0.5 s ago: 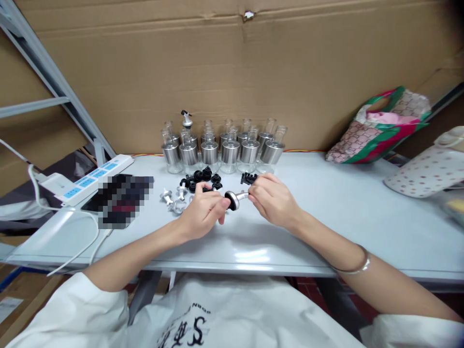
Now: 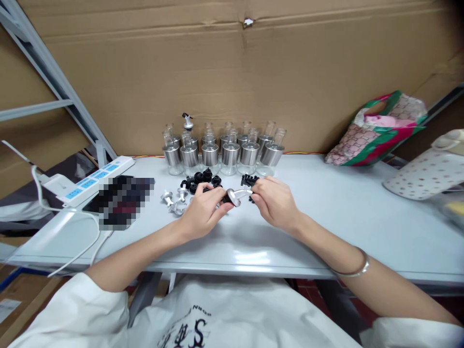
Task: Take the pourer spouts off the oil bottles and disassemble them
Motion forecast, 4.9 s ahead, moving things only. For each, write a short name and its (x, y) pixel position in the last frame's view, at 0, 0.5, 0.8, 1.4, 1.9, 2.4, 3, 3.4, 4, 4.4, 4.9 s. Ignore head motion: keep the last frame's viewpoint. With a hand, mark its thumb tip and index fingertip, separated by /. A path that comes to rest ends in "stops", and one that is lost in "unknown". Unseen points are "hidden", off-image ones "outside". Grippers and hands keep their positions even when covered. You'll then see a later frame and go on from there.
silver pourer spout with black stopper: (233, 197) (237, 200) (232, 202) (231, 205) (232, 201) (234, 203) (237, 212) (233, 217) (225, 206) stops
small black spout cap: hidden hidden hidden hidden hidden hidden hidden hidden (238, 201) (245, 187) (255, 176)
left hand: (232, 205)/(227, 209) (237, 214)/(236, 202) (237, 215)/(235, 191) (231, 210)/(227, 205) (231, 212)/(240, 206) (232, 213)/(240, 212) (243, 229)/(245, 218) (234, 242)/(243, 213) (224, 217)/(229, 200) (229, 218)/(228, 199) (228, 218)/(229, 201)
right hand: (254, 193)/(252, 201) (250, 190)/(256, 204) (250, 198)/(252, 211) (251, 216)/(249, 221) (249, 196)/(253, 210) (247, 199)/(241, 200) (250, 201)/(246, 207) (250, 206)/(245, 212) (240, 205)/(237, 203) (251, 189)/(250, 194) (259, 176)/(255, 178)

